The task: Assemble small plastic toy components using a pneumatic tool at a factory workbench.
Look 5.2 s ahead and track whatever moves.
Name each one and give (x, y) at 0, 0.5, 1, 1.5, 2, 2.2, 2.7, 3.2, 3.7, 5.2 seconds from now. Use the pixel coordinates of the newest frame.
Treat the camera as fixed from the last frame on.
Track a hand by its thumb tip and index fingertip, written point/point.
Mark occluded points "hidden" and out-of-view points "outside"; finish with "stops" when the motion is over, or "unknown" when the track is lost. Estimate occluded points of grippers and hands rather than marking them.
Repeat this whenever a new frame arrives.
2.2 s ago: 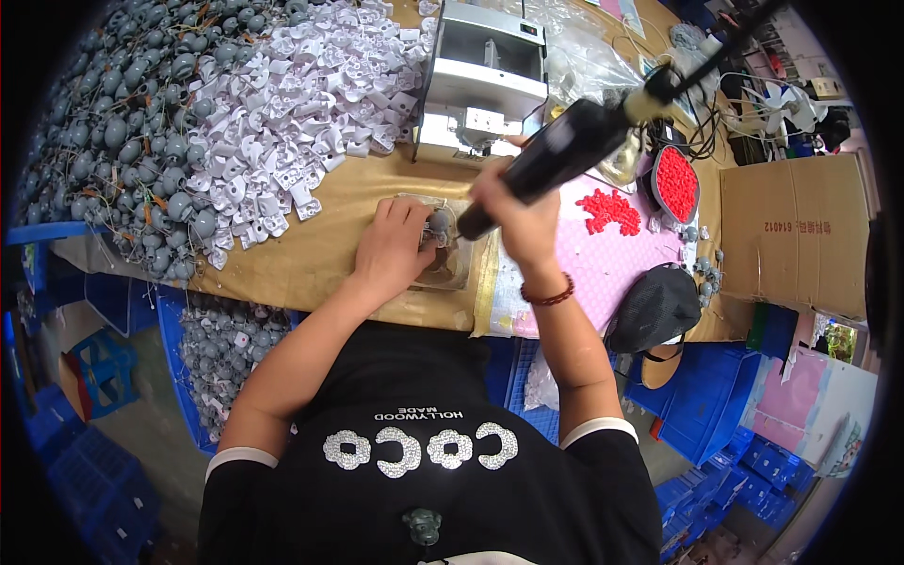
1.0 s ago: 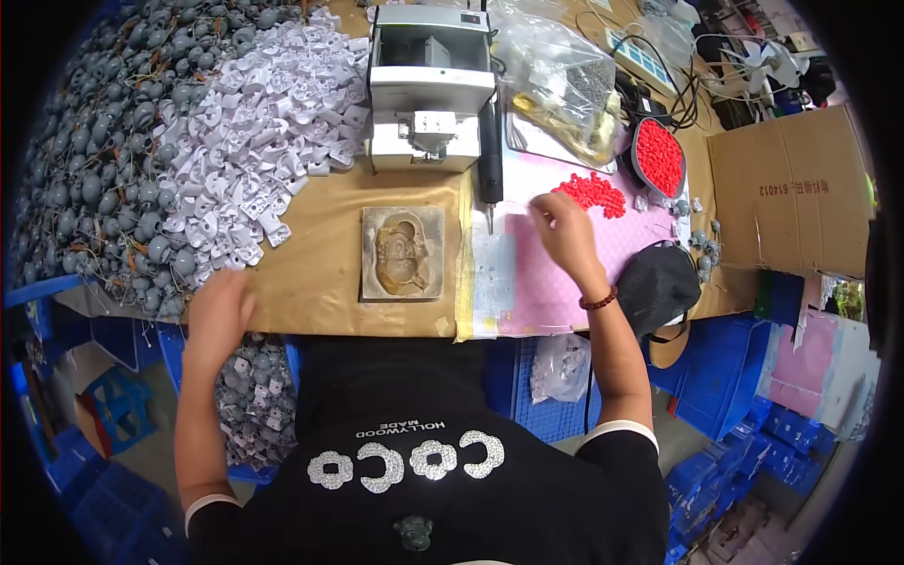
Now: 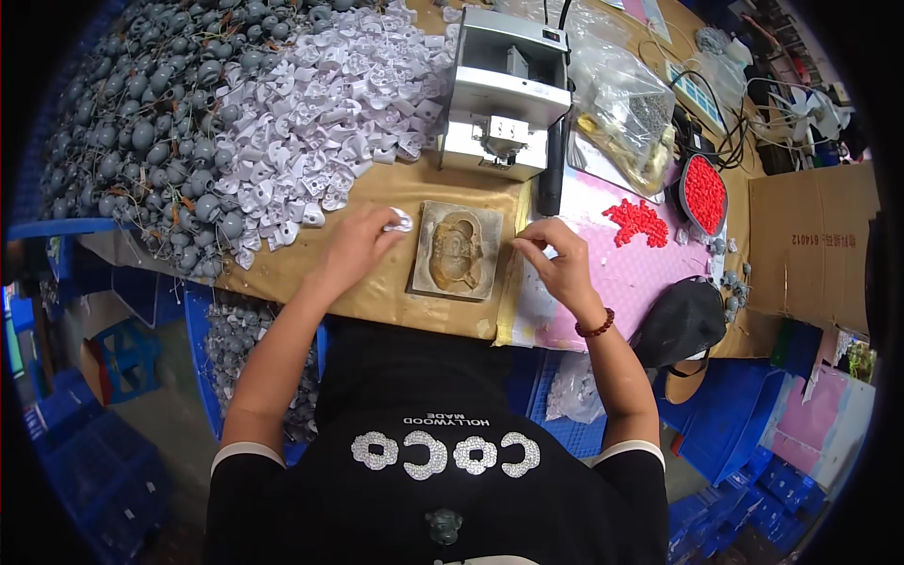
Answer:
white plastic shell: (400, 220) (462, 228) (455, 238) stops
gray ball parts on string: hidden hidden hidden hidden (416, 319) (434, 330) (423, 290) (424, 250) (512, 258) (466, 229)
left hand: (402, 240)/(398, 229) (455, 254)/(459, 235) (443, 253)/(434, 225) (186, 229)/(179, 228) (426, 261)/(431, 263) (462, 270)/(471, 278) (432, 293)/(432, 276) (428, 276)/(439, 249) (442, 271)/(457, 245) (456, 250)/(466, 228)
right hand: (517, 244)/(523, 239) (463, 252)/(467, 244) (469, 254)/(466, 246) (473, 255)/(468, 236) (467, 259)/(457, 227) (484, 272)/(476, 249) (468, 259)/(459, 245) (473, 276)/(459, 248) (513, 266)/(515, 247) (545, 149)/(566, 135)

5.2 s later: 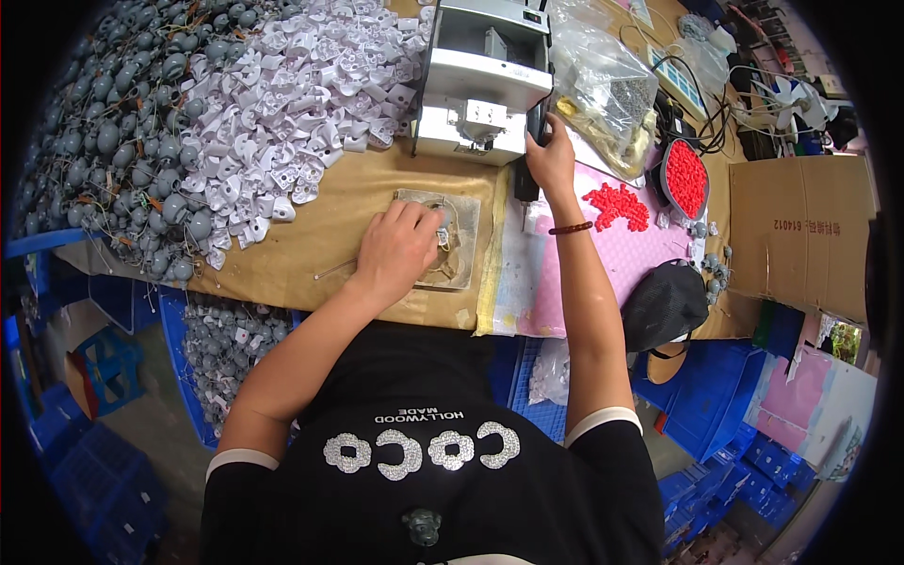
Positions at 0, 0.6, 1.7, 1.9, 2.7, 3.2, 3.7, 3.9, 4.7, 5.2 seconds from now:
black electric screwdriver: (530, 153) (606, 52) (526, 178) (514, 203) (576, 126) (538, 147) stops
left hand: (431, 240)/(441, 217) (434, 239)/(440, 216) (433, 240)/(435, 221) (430, 239)/(430, 223) (431, 242)/(434, 212) (427, 247)/(431, 221) (266, 349)/(281, 322) (332, 212)/(333, 187) (420, 225)/(424, 206) (398, 219)/(395, 192)
right hand: (521, 134)/(544, 119) (510, 61)/(546, 29) (437, 213)/(466, 149) (427, 232)/(448, 182) (553, 137)/(571, 123) (451, 198)/(451, 199) (532, 241)/(531, 233) (590, 209)/(586, 201) (579, 207)/(577, 198) (441, 241)/(440, 235)

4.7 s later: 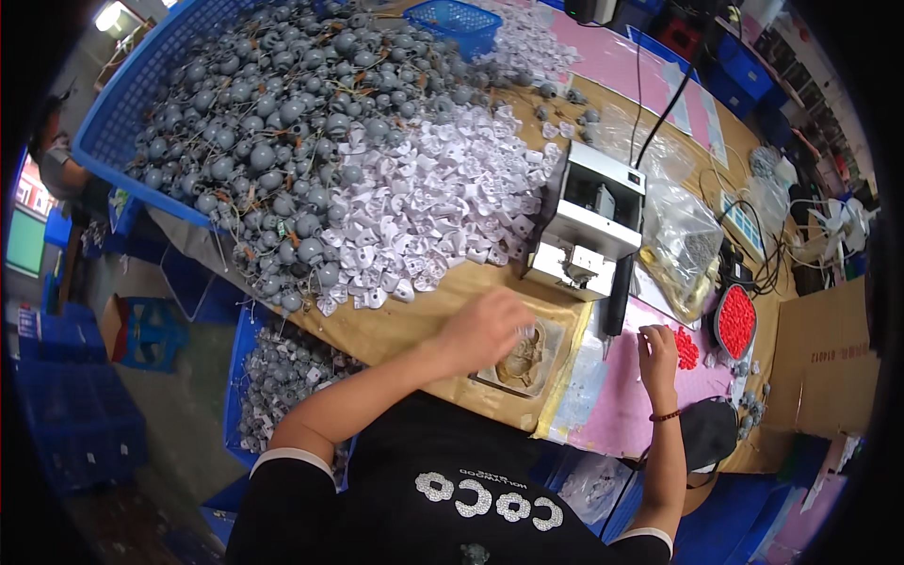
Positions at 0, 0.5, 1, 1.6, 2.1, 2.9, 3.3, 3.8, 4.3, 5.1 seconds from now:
black electric screwdriver: (619, 294) (619, 294) (619, 294) (619, 294) (619, 294) (619, 294) (619, 294) (619, 294) (619, 294) (701, 284)
gray ball parts on string: hidden hidden hidden (497, 255) (492, 373) (505, 350) (563, 356) (546, 340) (529, 333) (530, 335)
left hand: (515, 336)/(522, 322) (497, 327)/(501, 304) (342, 138)/(345, 111) (525, 265)/(514, 215) (502, 378)/(497, 360) (501, 368)/(523, 346) (500, 367)/(523, 347) (500, 365)/(519, 348) (510, 357)/(523, 338) (514, 354)/(527, 334)
right hand: (641, 343)/(641, 335) (525, 353)/(527, 348) (525, 358)/(527, 347) (522, 309)/(545, 261) (528, 363)/(525, 352) (549, 369)/(540, 352) (564, 371)/(568, 357) (547, 347)/(548, 338) (522, 344)/(538, 334) (636, 278)/(689, 246)

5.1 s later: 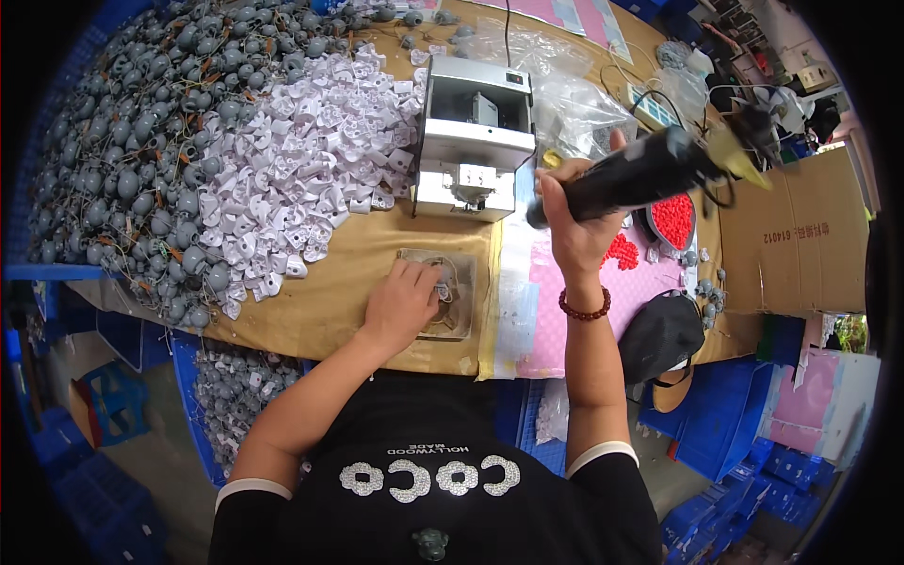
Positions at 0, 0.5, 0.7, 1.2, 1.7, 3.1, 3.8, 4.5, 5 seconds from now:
black electric screwdriver: (621, 177) (507, 104) (512, 177) (510, 227) (491, 276) (527, 205) stops
gray ball parts on string: (442, 274) (444, 272) (446, 278) hidden hidden (404, 304) hidden hidden hidden
white plastic shell: hidden hidden hidden hidden hidden hidden (317, 255) (432, 280) (436, 287)
left hand: (432, 298)/(438, 274) (434, 296)/(438, 272) (434, 296)/(436, 273) (434, 295)/(433, 277) (436, 291)/(434, 276) (386, 327)/(391, 310) (318, 282)/(317, 269) (428, 308)/(431, 293) (436, 305)/(436, 268)
right hand: (540, 184)/(597, 137) (463, 144)/(479, 127) (452, 218)/(481, 166) (436, 266)/(464, 217) (427, 287)/(453, 234) (464, 269)/(464, 265) (593, 276)/(592, 269) (526, 277)/(528, 270) (443, 299)/(443, 291)

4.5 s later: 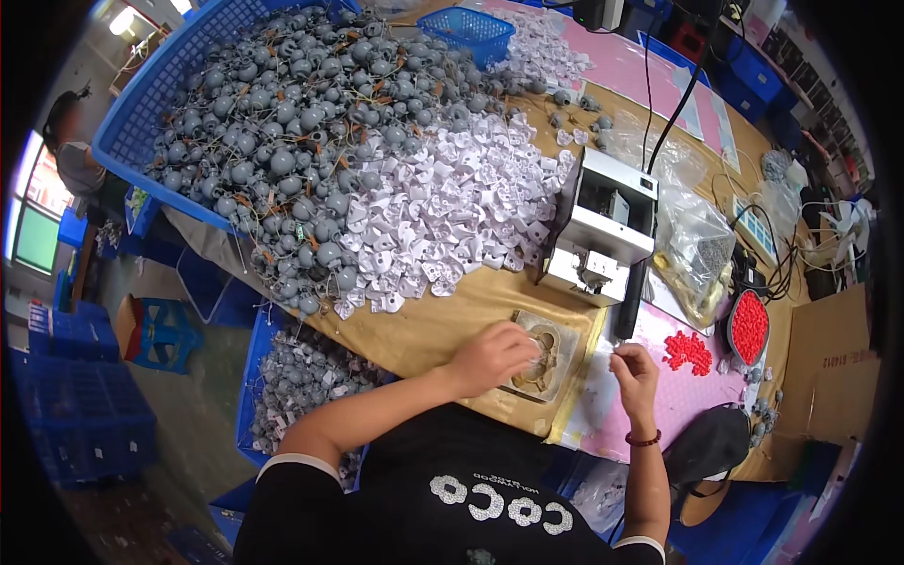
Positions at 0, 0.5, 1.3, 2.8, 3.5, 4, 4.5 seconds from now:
gray ball parts on string: hidden hidden hidden (490, 387) (503, 385) (496, 340) (497, 340)
left hand: (526, 366)/(533, 354) (532, 366)/(544, 333) (328, 202)/(329, 202) (529, 331)/(533, 344) (514, 392)/(516, 378) (517, 373)/(536, 351) (515, 370)/(534, 353)
right hand: (613, 361)/(616, 356) (540, 362)/(544, 355) (567, 355)/(572, 340) (546, 347)/(543, 330) (542, 375)/(540, 357) (586, 376)/(583, 355) (588, 366)/(587, 349)

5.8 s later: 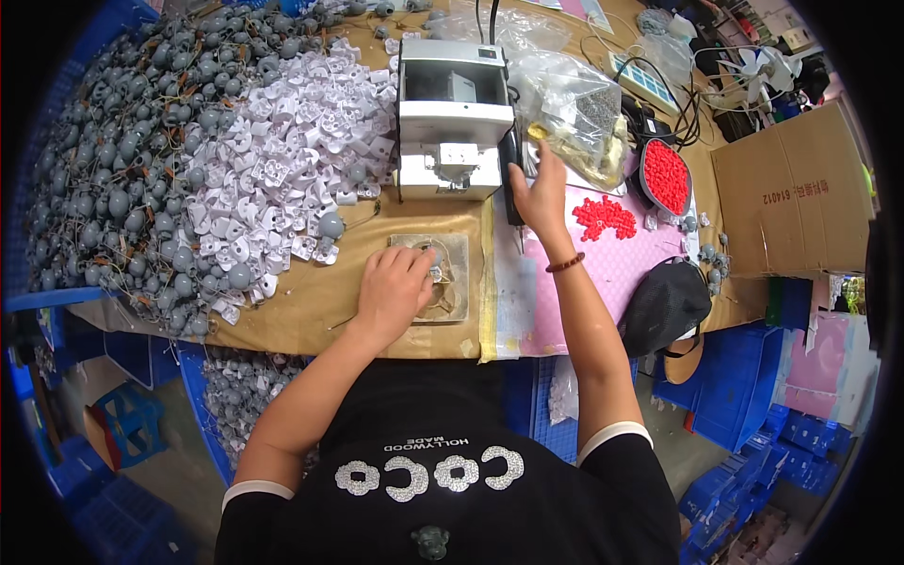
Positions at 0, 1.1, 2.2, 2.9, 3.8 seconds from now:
black electric screwdriver: (511, 172) (479, 120) (475, 235) (517, 178) (517, 178)
left hand: (426, 283)/(432, 255) (427, 281)/(427, 257) (428, 282)/(424, 260) (428, 287)/(429, 265) (323, 272)/(325, 263)
right hand: (514, 166)/(542, 139) (432, 160)/(448, 123) (417, 266)/(427, 223) (446, 248)/(447, 236) (503, 272)/(501, 265)

